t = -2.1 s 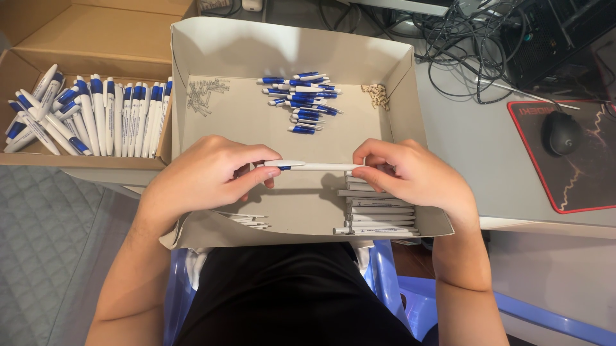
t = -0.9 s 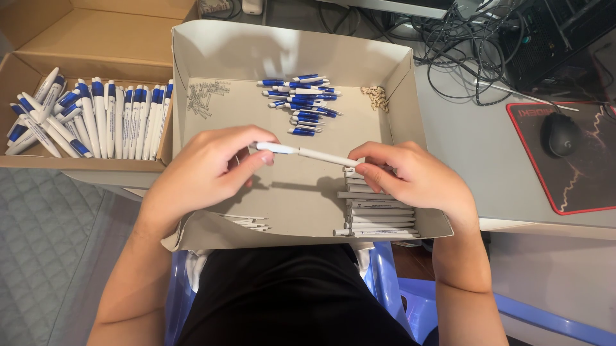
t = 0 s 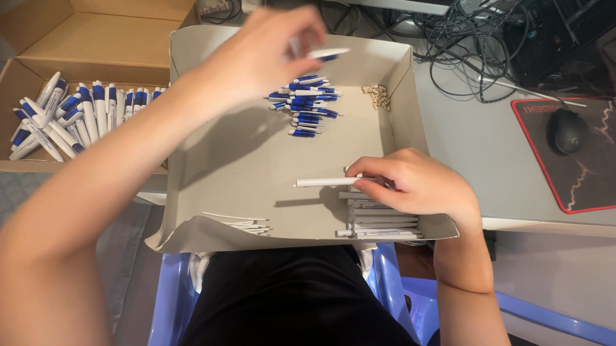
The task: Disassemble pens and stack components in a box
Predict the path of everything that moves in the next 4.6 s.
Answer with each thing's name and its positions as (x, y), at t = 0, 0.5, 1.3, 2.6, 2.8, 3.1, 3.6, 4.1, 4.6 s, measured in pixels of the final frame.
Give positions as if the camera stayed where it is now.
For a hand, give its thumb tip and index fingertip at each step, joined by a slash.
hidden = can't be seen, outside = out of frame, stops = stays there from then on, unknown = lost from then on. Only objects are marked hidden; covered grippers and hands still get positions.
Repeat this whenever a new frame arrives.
white pen barrel: (329, 182) (329, 181) (332, 184) (340, 160) (335, 159) (343, 166) (368, 183) stops
blue and white pen top: (327, 54) (384, 71) hidden (295, 75) stops
thin white ink refill: hidden hidden hidden hidden hidden hidden hidden (317, 189) (286, 193)
left hand: (319, 63)/(318, 53) (373, 63)/(373, 55) (297, 71)/(291, 74) (318, 153)/(287, 150) (298, 160)/(272, 161) (295, 163)/(281, 174) (309, 180)/(299, 194) (265, 185)/(258, 196) (239, 186)/(237, 191)
right hand: (359, 183)/(353, 183) (360, 181)/(355, 184) (361, 185)/(356, 186) (364, 167)/(356, 168) (364, 165)/(357, 168) (361, 172)/(351, 168) (357, 184)/(344, 182) (357, 187)/(339, 185) (358, 184)/(339, 184)

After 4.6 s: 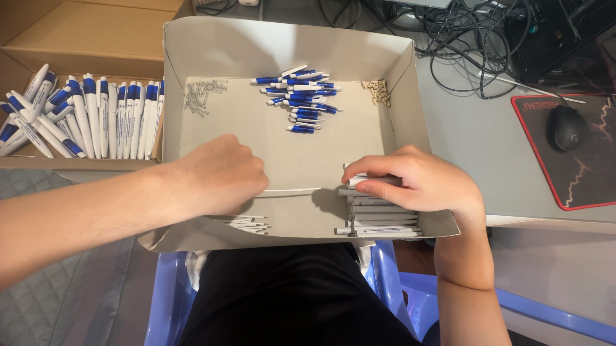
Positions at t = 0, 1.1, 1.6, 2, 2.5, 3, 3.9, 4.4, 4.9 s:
white pen barrel: (371, 181) (368, 176) (364, 183) (364, 181) (363, 177) (361, 182) (372, 179) (374, 200) hidden
thin white ink refill: (284, 191) hidden hidden hidden hidden (229, 206) stops
left hand: (235, 183)/(234, 189) (315, 190)/(315, 175) (327, 190)/(317, 188) (327, 191)/(320, 192) (320, 181)/(316, 182) (260, 124)/(253, 137) (177, 67)/(182, 84) (163, 53)/(168, 48) (89, 67)/(93, 62)
right hand: (358, 182)/(339, 183) (362, 179)/(346, 170) (354, 183)/(345, 186) (355, 184)/(349, 179) (360, 181)/(349, 174) (356, 181)/(348, 179) (375, 183)/(369, 179) (380, 214)/(384, 211) (368, 203)/(367, 199)

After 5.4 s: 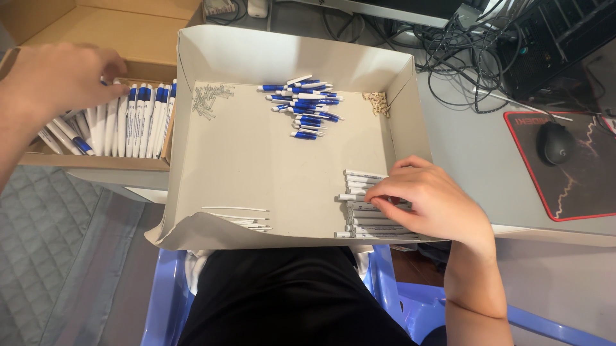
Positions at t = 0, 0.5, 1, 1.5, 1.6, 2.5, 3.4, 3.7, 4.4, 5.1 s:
white pen barrel: (122, 132) (121, 128) (106, 99) (287, 150) (298, 160) (313, 191) (326, 171) (327, 177) (324, 176) (324, 183)
blue and white pen top: (124, 91) (117, 84) (73, 32) (219, 139) (239, 149) (273, 167) (279, 173) (282, 175) (276, 177) (277, 185)
left hand: (127, 86)/(119, 77) (130, 90)/(124, 75) (89, 41)/(89, 20) (233, 151)/(227, 135) (254, 162)/(251, 154) (282, 181)/(275, 175) (277, 185)/(285, 175) (276, 181)/(285, 175) (275, 186)/(280, 178) (276, 191)/(278, 192)
right hand: (374, 199)/(367, 202) (373, 199)/(368, 201) (373, 199)/(368, 201) (372, 179)/(364, 158) (362, 183)/(352, 148) (351, 190)/(351, 196) (363, 172)/(358, 185) (358, 180)/(360, 190) (360, 172)/(365, 193) (358, 178)/(368, 197)

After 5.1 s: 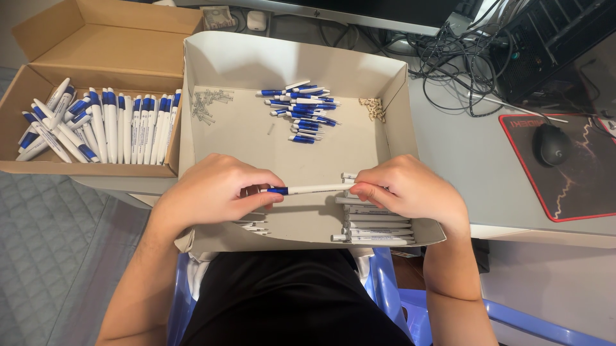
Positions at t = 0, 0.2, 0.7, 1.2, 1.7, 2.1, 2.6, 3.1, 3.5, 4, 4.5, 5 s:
white pen barrel: (322, 188) (323, 189) (323, 183) (326, 183) (326, 186) (325, 185) (327, 176) (326, 178) stops
blue and white pen top: (276, 191) (276, 192) (275, 185) (280, 184) (287, 189) (285, 189) (282, 175) (282, 178) stops
left hand: (275, 197)/(278, 198) (276, 199)/(277, 203) (273, 191)/(278, 196) (275, 192)/(280, 190) (275, 190)/(268, 206) (274, 182)/(260, 202) (274, 184)/(288, 162) (271, 180)/(277, 187) (274, 182)/(281, 178) (272, 184)/(277, 184) (275, 188)/(283, 174) (271, 187)/(279, 184)
right hand: (355, 183)/(365, 201) (355, 183)/(366, 201) (352, 184)/(348, 191) (358, 180)/(361, 198) (355, 179)/(368, 198) (355, 180)/(367, 196) (360, 176)/(360, 193) stops

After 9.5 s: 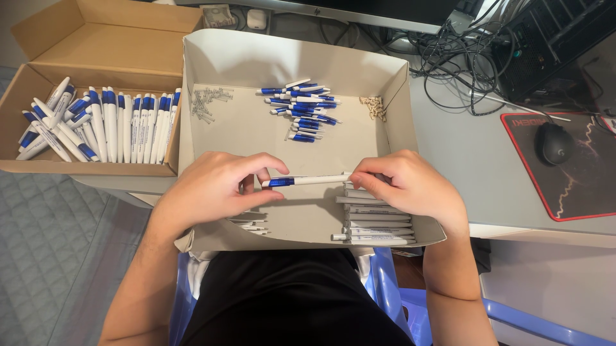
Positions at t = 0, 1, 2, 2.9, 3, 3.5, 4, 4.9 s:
white pen barrel: (327, 179) (327, 181) (336, 169) (350, 142) (349, 143) (334, 166) (341, 159) (367, 189)
blue and white pen top: (280, 182) (281, 185) (283, 174) (254, 137) (250, 137) (253, 170) (250, 174) (221, 169)
thin white ink refill: hidden hidden hidden (294, 146) (294, 147) (287, 178) (285, 171) (262, 160)
left hand: (275, 193)/(283, 173) (276, 196)/(281, 182) (269, 183)/(278, 173) (246, 150)/(265, 138) (244, 147)/(262, 142) (271, 188)/(255, 181) (264, 185)/(246, 185) (221, 171)/(218, 183)
right hand: (357, 173)/(359, 189) (357, 173)/(356, 188) (364, 169)/(352, 174) (381, 147)/(365, 153) (381, 148)/(365, 154) (367, 160)/(351, 168) (376, 153)/(359, 163) (392, 192)/(380, 187)

